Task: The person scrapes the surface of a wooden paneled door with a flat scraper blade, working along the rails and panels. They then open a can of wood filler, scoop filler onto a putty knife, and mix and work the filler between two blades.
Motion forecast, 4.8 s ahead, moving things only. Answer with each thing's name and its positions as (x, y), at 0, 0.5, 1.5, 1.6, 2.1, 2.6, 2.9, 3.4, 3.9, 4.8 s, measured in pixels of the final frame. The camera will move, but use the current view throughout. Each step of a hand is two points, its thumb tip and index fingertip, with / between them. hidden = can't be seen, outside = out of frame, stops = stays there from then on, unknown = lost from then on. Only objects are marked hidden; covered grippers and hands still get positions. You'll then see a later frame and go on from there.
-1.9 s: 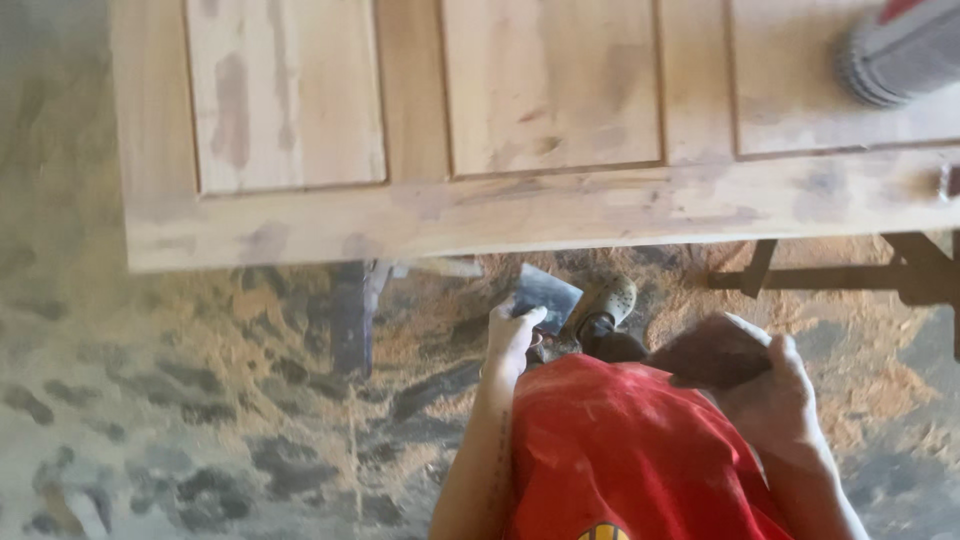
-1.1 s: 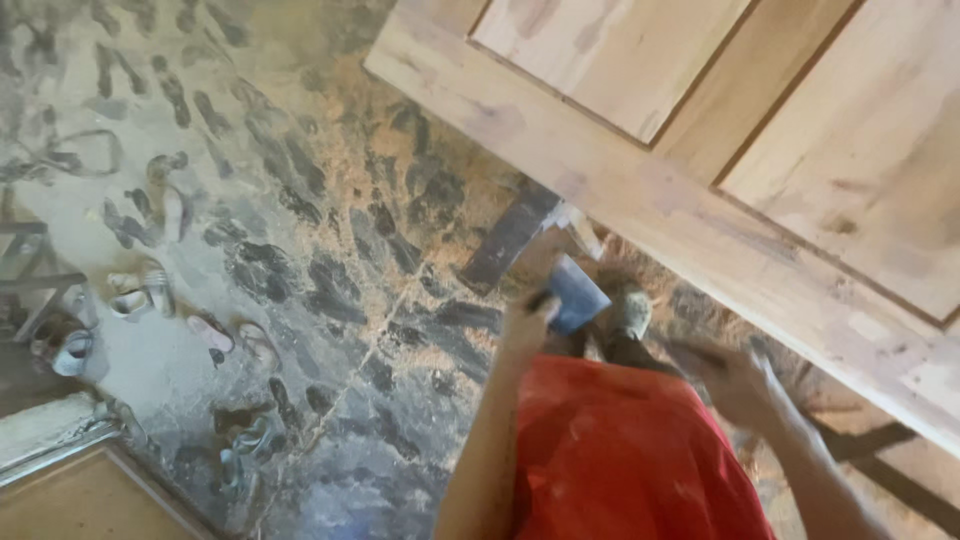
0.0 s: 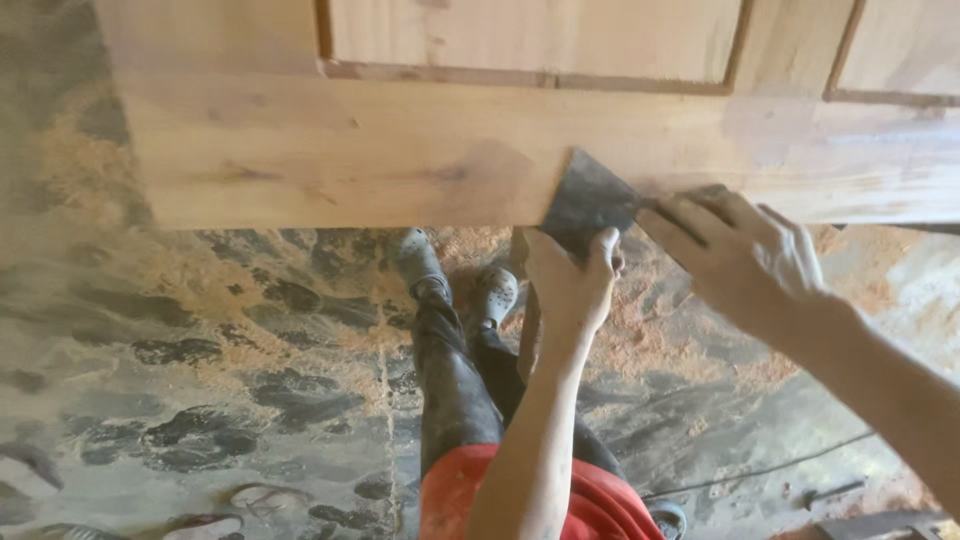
small metal scraper blade: (588, 202) (596, 195) (606, 202) (606, 204) (602, 206) (603, 204) (595, 210) (597, 202) (600, 203) (603, 229)
large metal scraper blade: (667, 202) (641, 167) (642, 204) (625, 177) (626, 193) (611, 165) (614, 172) (610, 157) (614, 157) (681, 239)
left hand: (608, 228)/(561, 217) (619, 222)/(567, 224) (601, 214)/(583, 221) (597, 210)/(553, 199) (590, 190)/(555, 201) (600, 192)/(589, 204) (605, 179)/(596, 183) (611, 178)/(617, 203) (610, 179)/(619, 207) (591, 224)/(616, 245)
right hand: (682, 246)/(641, 213) (647, 193)/(612, 178) (674, 224)/(619, 190) (664, 206)/(612, 181) (642, 203)/(583, 172) (632, 212)/(596, 167) (610, 204)/(579, 160) (616, 197)/(580, 141) (602, 193)/(570, 144) (690, 252)/(669, 221)

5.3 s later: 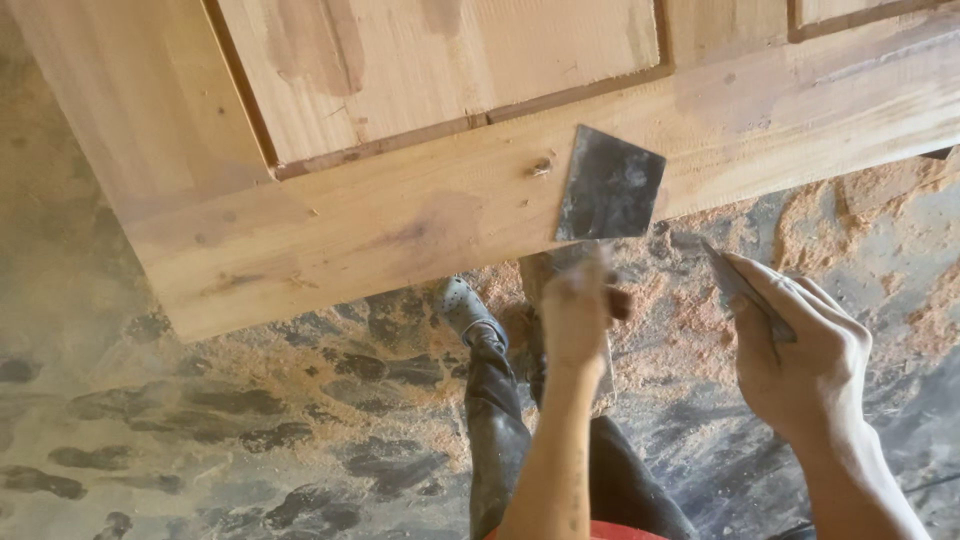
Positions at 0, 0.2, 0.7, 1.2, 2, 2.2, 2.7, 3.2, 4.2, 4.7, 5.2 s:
small metal scraper blade: (609, 186) (609, 186) (613, 184) (612, 187) (605, 218) (545, 268) (683, 413) outside hidden hidden outside
large metal scraper blade: (746, 293) (706, 256) (673, 225) (666, 166) (608, 255) (692, 300) (873, 394) outside outside outside outside
left hand: (608, 231)/(632, 269) (563, 212)/(573, 223) (604, 208)/(634, 216) (607, 200)/(637, 209) (591, 239)/(611, 244) (554, 304)/(574, 333) (633, 393)/(628, 344) outside outside outside outside
right hand: (748, 292)/(735, 257) (728, 293)/(707, 268) (684, 236)/(647, 215) (667, 201)/(634, 171) (626, 252)/(573, 217) (597, 292)/(560, 253) (912, 368)/(902, 346) outside outside outside outside

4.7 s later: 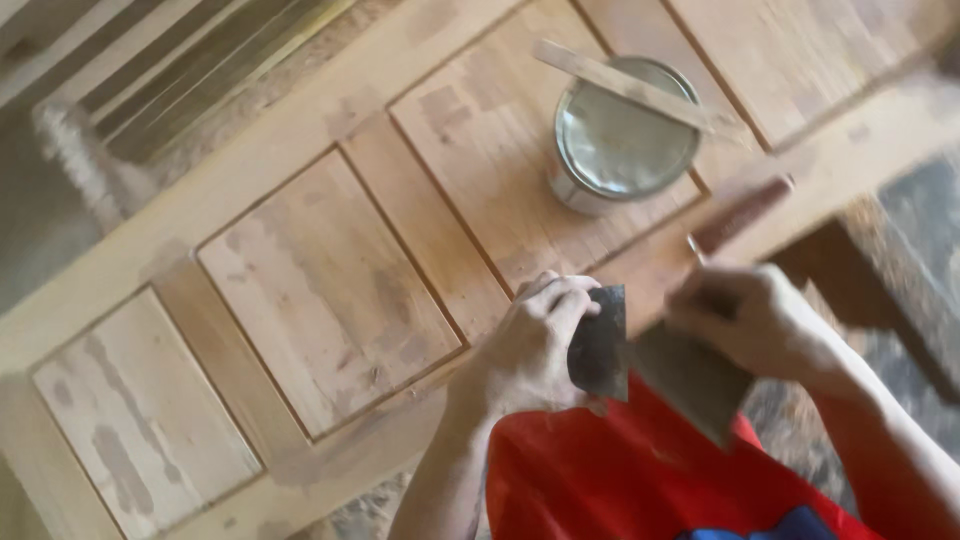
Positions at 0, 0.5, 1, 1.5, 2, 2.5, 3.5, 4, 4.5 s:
small metal scraper blade: (600, 342) (472, 294) stops
large metal scraper blade: (690, 375) (700, 264) (576, 258) (559, 298) (570, 305) (552, 300) (516, 279) (471, 180) (570, 87)
wooden stir stick: (636, 91) (636, 91) (636, 91) (635, 33) (617, 45) (738, 66) (761, 92) (772, 103) (761, 129)
round metal can lid: (627, 129) (627, 129) (627, 129) (627, 129) (627, 129) (627, 129) (774, 54) (746, 101) (746, 101)
can of wood filler: (618, 143) (618, 143) (618, 143) (618, 143) (618, 143) (618, 143) (618, 143) (618, 143) (645, 164)
left hand: (609, 400)/(591, 307) (505, 301)/(441, 286) (550, 274)/(541, 225) (506, 325)/(531, 247) (586, 320)/(558, 255) (553, 324)/(559, 280) (520, 294)/(517, 272) (470, 180)/(481, 167) (592, 90)/(591, 77)
right hand: (685, 316)/(686, 303) (708, 245)/(696, 219) (634, 219)/(636, 202) (662, 94)/(682, 60) (638, 117)/(667, 74) (700, 73)/(707, 70) (874, 62)/(870, 76) (766, 170)/(763, 173) (840, 155)/(816, 124)

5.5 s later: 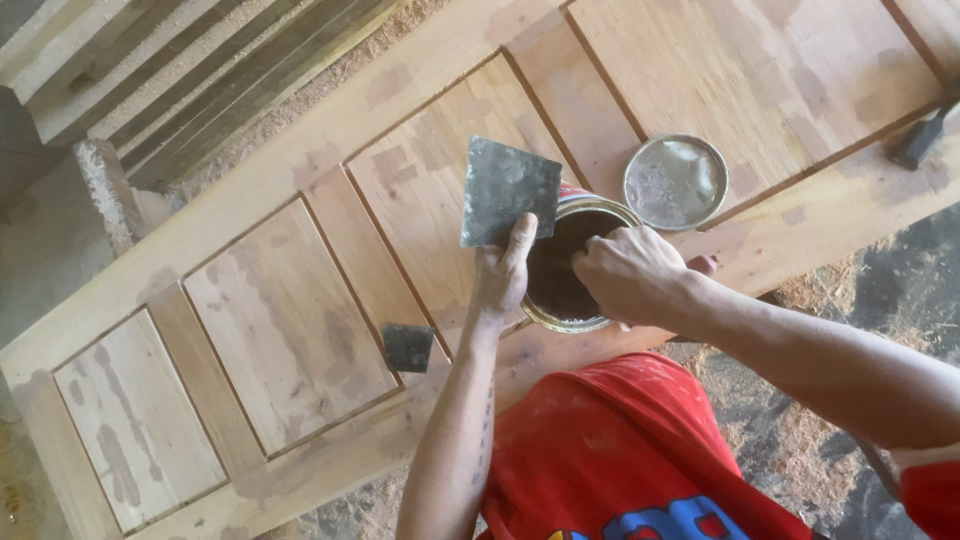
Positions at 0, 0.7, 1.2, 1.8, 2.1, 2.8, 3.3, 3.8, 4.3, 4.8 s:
large metal scraper blade: (509, 193) (492, 202) (385, 203) (399, 257) (450, 241) (472, 298) (465, 285) (491, 273) (501, 274) (499, 275)
wooden stir stick: hidden (579, 281) (617, 268) (624, 237) (652, 245) (577, 292) (580, 296) (602, 311) (597, 300) (613, 318)
can of wood filler: (576, 258) (565, 264) (497, 227) stops
left hand: (527, 215)/(541, 209) (509, 221)/(519, 205) (403, 215)/(399, 195) (380, 266)/(387, 260) (407, 243)/(407, 220) (406, 276)/(433, 249) (412, 273)/(440, 255) (447, 270)/(469, 261) (461, 275)/(482, 266) (459, 276)/(481, 267)
right hand: (610, 290)/(606, 278) (610, 286)/(614, 282) (672, 291)/(670, 271) (679, 290)/(689, 262) (714, 301)/(728, 264) (652, 303)/(672, 301) (645, 336)/(631, 315) (682, 383)/(665, 356) (671, 356)/(658, 337) (711, 376)/(698, 348)

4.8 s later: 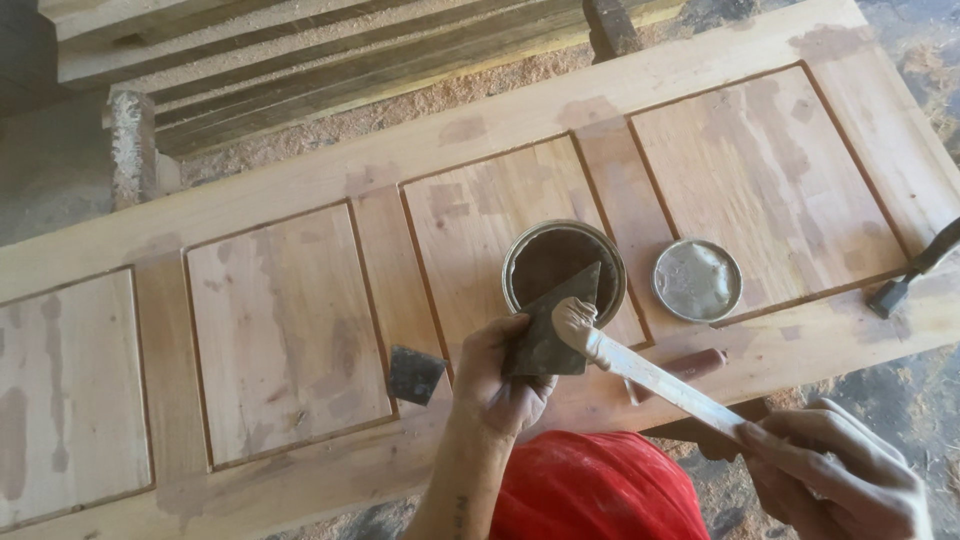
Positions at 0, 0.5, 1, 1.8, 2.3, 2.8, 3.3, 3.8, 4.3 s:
large metal scraper blade: (554, 322) (565, 334) (566, 331) (559, 346) (573, 344) (559, 337) (483, 326) (411, 379) (409, 371)
wooden stir stick: (660, 382) (654, 374) (666, 391) (659, 388) (664, 381) (677, 406) (636, 352) (586, 317) (613, 293)
left hand: (516, 315)/(538, 311) (525, 315)/(550, 312) (528, 311)/(550, 309) (538, 324)/(560, 321) (550, 324)/(573, 326) (532, 322)/(559, 320) (461, 318)/(490, 309) (376, 391)/(392, 378) (376, 381)/(395, 367)
right hand: (746, 452)/(743, 422) (738, 456)/(715, 410) (753, 482)/(739, 425) (706, 480)/(708, 437) (709, 481)/(705, 434) (727, 490)/(720, 438) (686, 432)/(676, 386) (630, 316)/(622, 293) (667, 282)/(735, 232)

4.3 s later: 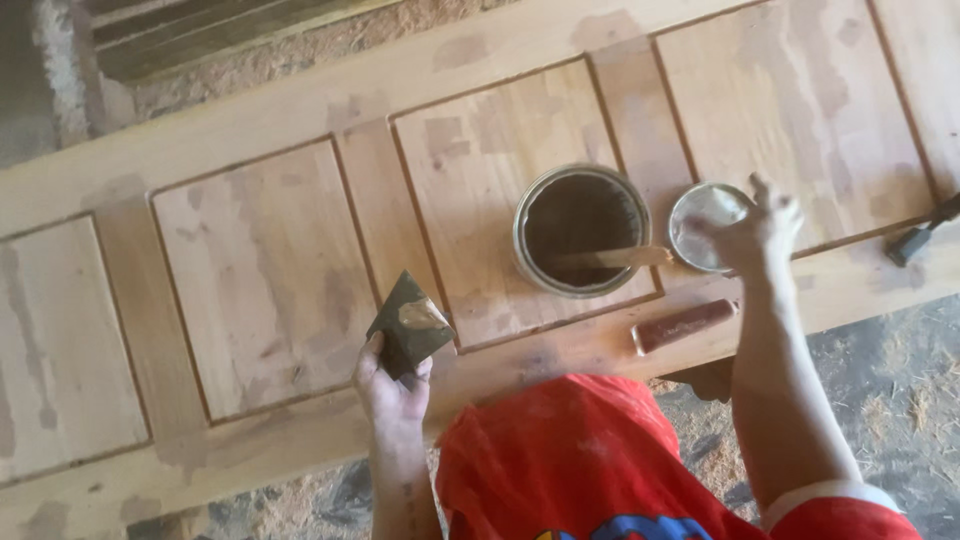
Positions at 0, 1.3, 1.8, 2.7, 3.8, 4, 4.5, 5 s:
large metal scraper blade: (408, 322) (430, 310) (402, 347) (450, 315) (529, 220) stops
round metal can lid: (713, 226) (678, 238) (591, 217) (578, 226) (584, 232) stops
left hand: (374, 334)/(393, 318) (398, 317)/(415, 302) (377, 350)/(393, 336) (415, 315)/(420, 292) (485, 236)/(470, 271) (464, 258)/(451, 274) (460, 295)/(431, 277) (433, 331)/(394, 306)
right hand: (683, 226)/(762, 171) (761, 258)/(747, 256) (642, 276)/(654, 269) (593, 271)/(619, 225) (667, 398)/(668, 399) (658, 413)/(657, 424) (641, 408)/(610, 381) (684, 314)/(707, 331)

